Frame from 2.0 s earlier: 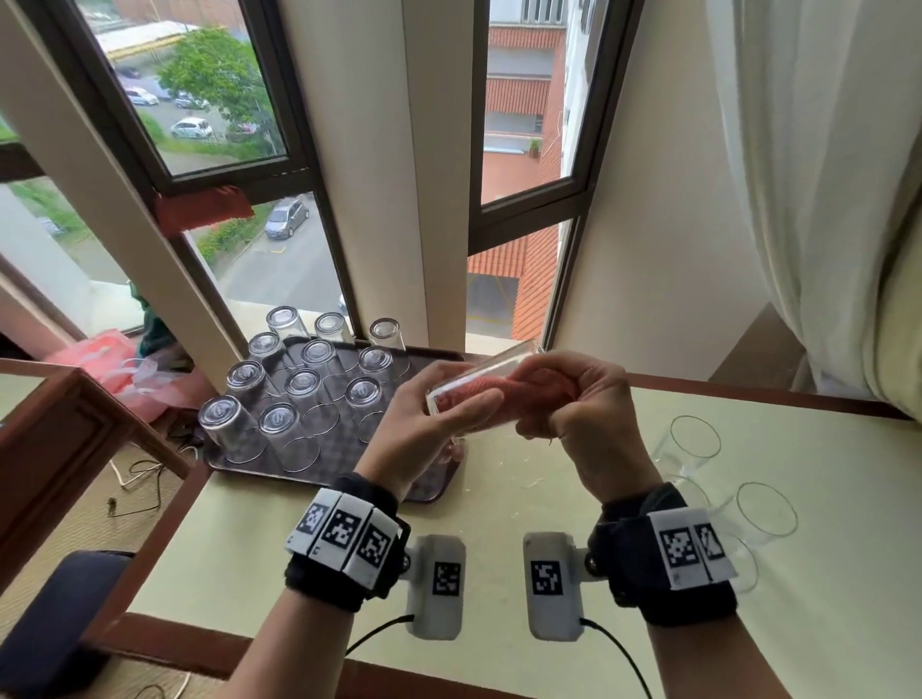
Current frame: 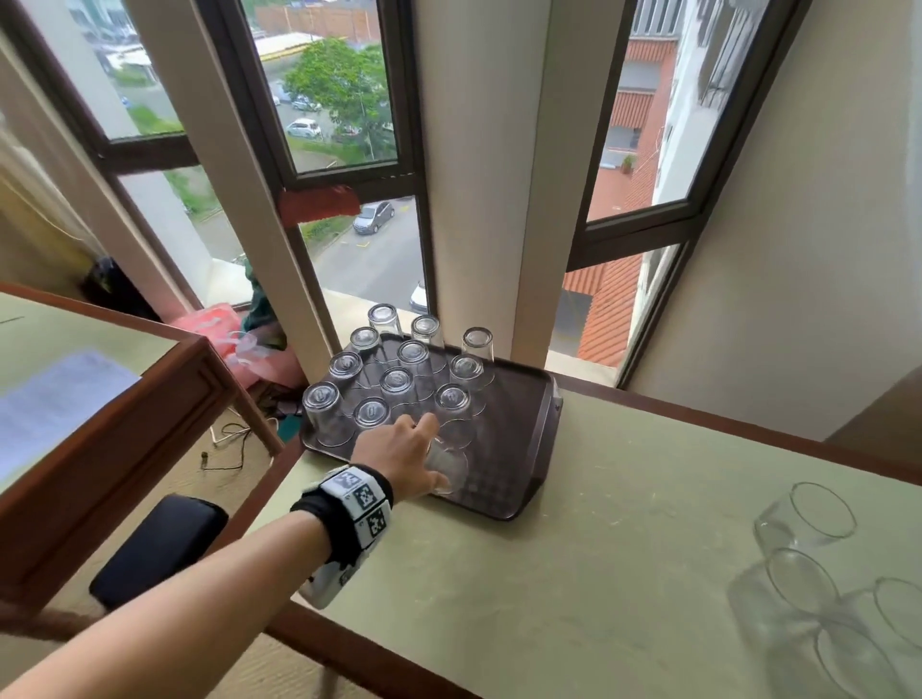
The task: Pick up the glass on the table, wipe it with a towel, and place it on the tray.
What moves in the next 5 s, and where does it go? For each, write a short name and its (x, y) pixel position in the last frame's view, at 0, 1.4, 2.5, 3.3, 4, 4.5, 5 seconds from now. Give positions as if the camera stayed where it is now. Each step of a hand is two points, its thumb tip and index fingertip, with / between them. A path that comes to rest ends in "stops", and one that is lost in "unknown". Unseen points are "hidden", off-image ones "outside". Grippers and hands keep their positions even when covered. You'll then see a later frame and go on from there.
clear drinking glass: (782, 591) (782, 591) (782, 591) (731, 555) (670, 513) (658, 520) (654, 509)
red towel: hidden hidden hidden hidden (712, 498) (701, 520) (690, 508)

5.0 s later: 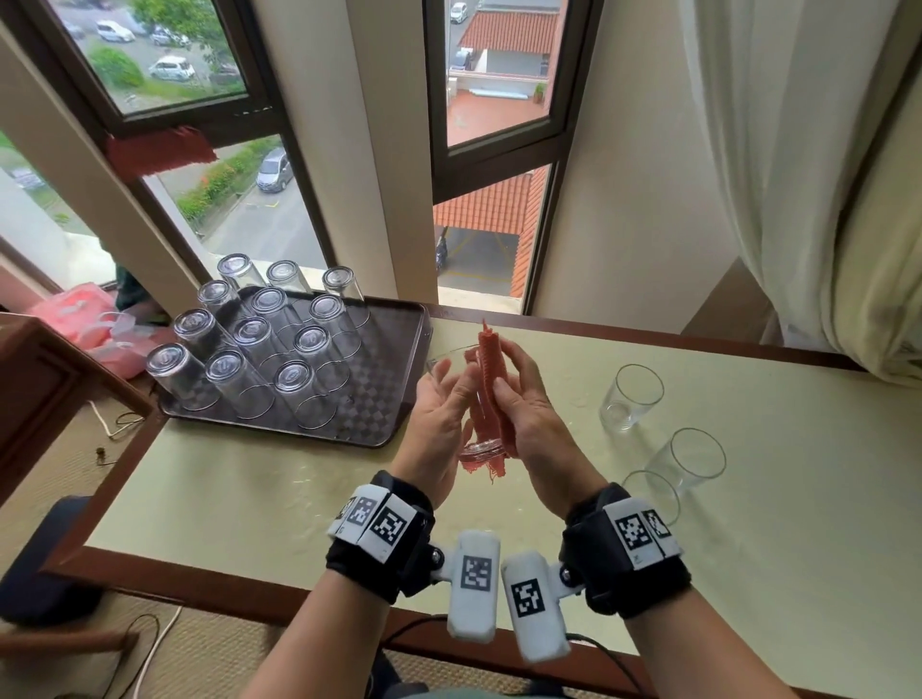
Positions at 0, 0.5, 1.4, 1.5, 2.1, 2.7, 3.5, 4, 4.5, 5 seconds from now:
clear drinking glass: (468, 404) (473, 398) (478, 384) (479, 376) (480, 372) (486, 396) (488, 378) (487, 385) (488, 390) (490, 397)
red towel: (491, 396) (490, 408) (499, 394) (500, 393) (499, 392) (504, 406) (507, 392) (506, 401) stops
left hand: (482, 368)/(458, 362) (462, 373)/(493, 368) (491, 356)/(487, 335) (487, 348)/(496, 335) (466, 350)/(485, 340) (476, 380)/(458, 343) (475, 358)/(489, 344) (483, 372)/(477, 348) stops
right hand: (497, 377)/(487, 340) (516, 367)/(478, 352) (516, 361)/(494, 322) (524, 356)/(489, 329) (521, 364)/(493, 329) (513, 376)/(501, 336) (527, 358)/(497, 326) (520, 366)/(501, 327) (517, 371)/(510, 323) (517, 375)/(508, 325)

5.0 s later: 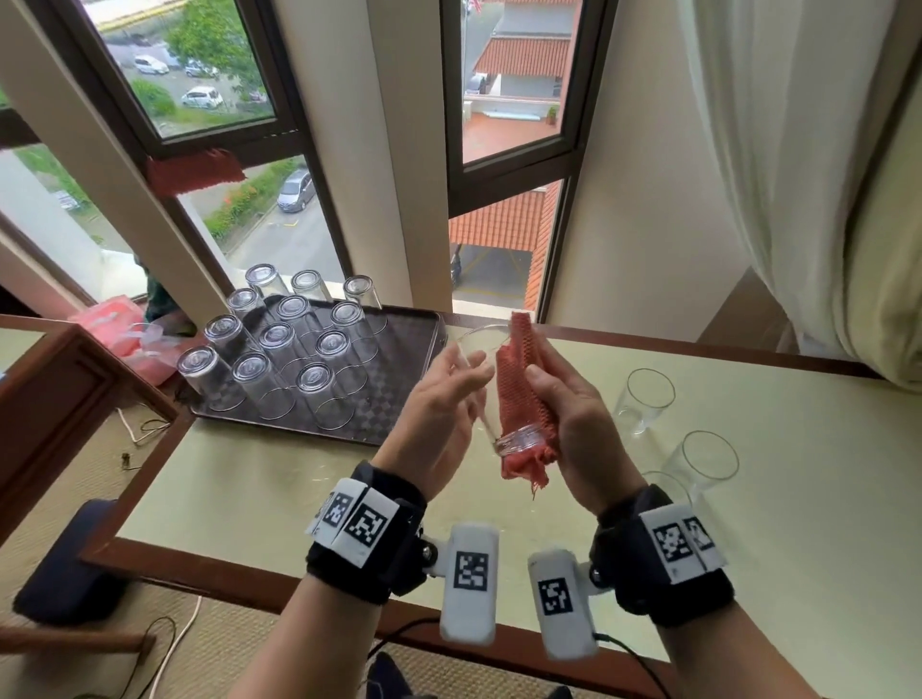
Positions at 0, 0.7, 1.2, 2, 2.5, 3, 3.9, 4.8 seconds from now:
clear drinking glass: (503, 391) (486, 401) (496, 400) (484, 388) (495, 386) (508, 370) (492, 378) (497, 382)
red towel: (523, 399) (508, 410) (517, 406) (511, 396) (516, 396) (521, 382) (508, 387) (518, 387)
left hand: (498, 367)/(494, 349) (486, 355)/(497, 355) (506, 363)/(513, 363) (514, 358)/(448, 333) (506, 355)/(498, 346) (499, 342)/(505, 336) (481, 339)/(491, 343) (505, 357)/(482, 333)
right hand: (528, 368)/(521, 323) (519, 374)/(494, 337) (522, 370)/(498, 337) (514, 362)/(502, 323) (531, 359)/(504, 323) (547, 346)/(508, 321) (522, 349)/(496, 317) (522, 351)/(511, 313)

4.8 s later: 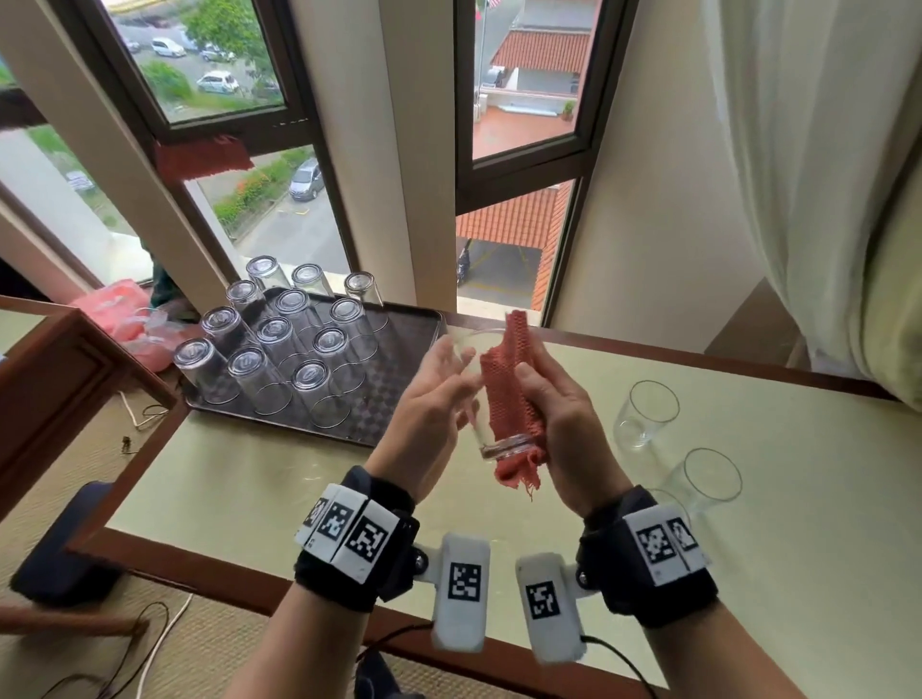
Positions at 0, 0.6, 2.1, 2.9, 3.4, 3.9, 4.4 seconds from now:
clear drinking glass: (493, 393) (478, 390) (465, 399) (477, 392) (480, 388) (487, 382) (475, 388)
red towel: (514, 399) (500, 403) (493, 403) (503, 397) (504, 398) (502, 403) (499, 428)
left hand: (501, 369)/(480, 340) (488, 357)/(489, 344) (491, 359)/(437, 329) (499, 357)/(476, 347) (502, 349)/(487, 341) (491, 341)/(510, 354) (493, 356)/(490, 354)
right hand: (520, 363)/(511, 321) (512, 362)/(486, 328) (493, 366)/(485, 319) (509, 357)/(503, 314) (508, 356)/(494, 321) (524, 357)/(484, 334) (520, 377)/(470, 377)

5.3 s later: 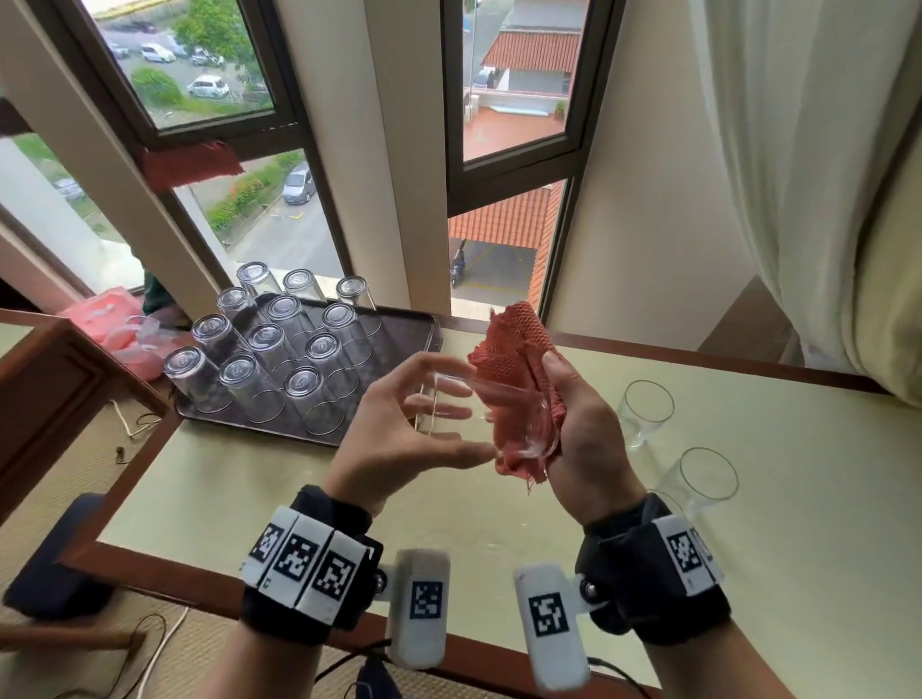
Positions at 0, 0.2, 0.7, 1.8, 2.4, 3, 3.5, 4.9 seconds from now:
clear drinking glass: (490, 414) (490, 407) (479, 382) (485, 401) (451, 395) (491, 382) (503, 383) (429, 390)
red towel: (519, 386) (523, 393) (519, 388) (520, 379) (482, 371) (517, 393) (538, 383) (538, 401)
left hand: (493, 456)/(473, 376) (490, 453)/(474, 373) (487, 428)/(459, 350) (494, 438)/(470, 367) (454, 424)/(435, 359) (514, 419)/(466, 364) (547, 429)/(516, 373) (443, 402)/(412, 360)
right hand: (550, 355)/(504, 355) (556, 359)/(513, 353) (559, 362)/(505, 357) (559, 354)/(512, 339) (518, 351)/(477, 334) (508, 375)/(508, 353) (528, 371)/(515, 344) (585, 355)/(531, 355)

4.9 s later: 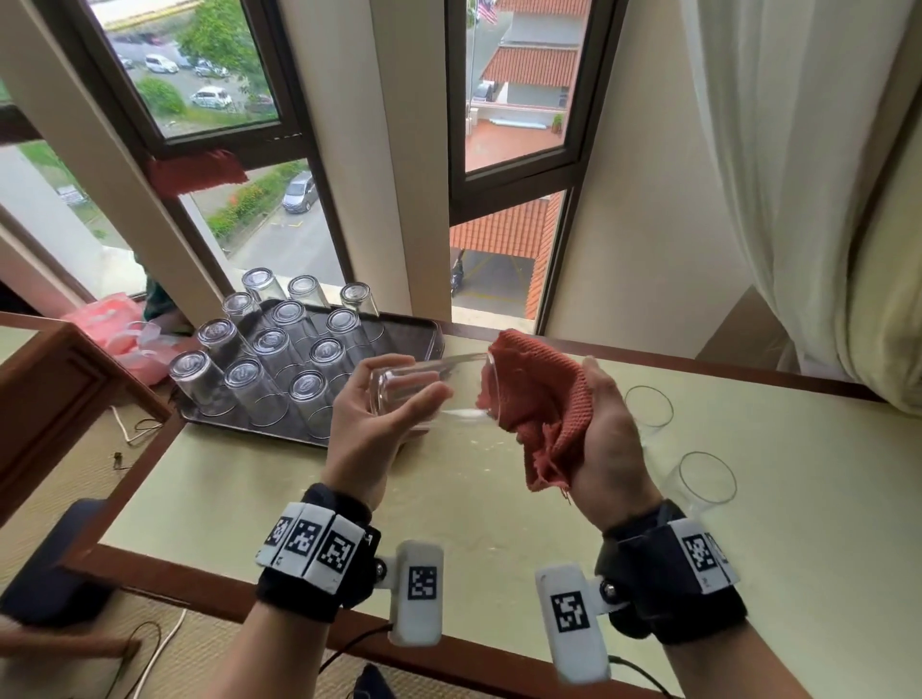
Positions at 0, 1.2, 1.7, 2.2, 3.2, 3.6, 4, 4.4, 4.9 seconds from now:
clear drinking glass: (435, 391) (444, 400) (446, 411) (454, 398) (463, 413) (473, 425) (476, 406) (473, 417) (475, 410)
red towel: (540, 404) (499, 407) (508, 425) (478, 407) (493, 421) (502, 433) (496, 420) (494, 428) (494, 418)
left hand: (450, 402)/(418, 363) (461, 403)/(425, 371) (459, 407)/(435, 378) (454, 399)/(437, 368) (468, 421)/(460, 399) (475, 425)/(474, 419) (486, 441)/(472, 396) (476, 445)/(472, 395) (483, 432)/(476, 398)
right hand: (587, 358)/(533, 358) (516, 454)/(487, 392) (517, 440)/(502, 405) (484, 452)/(473, 390) (505, 448)/(493, 416) (527, 455)/(512, 426) (529, 448)/(519, 424) (519, 455)/(508, 425) (519, 445)/(511, 416)

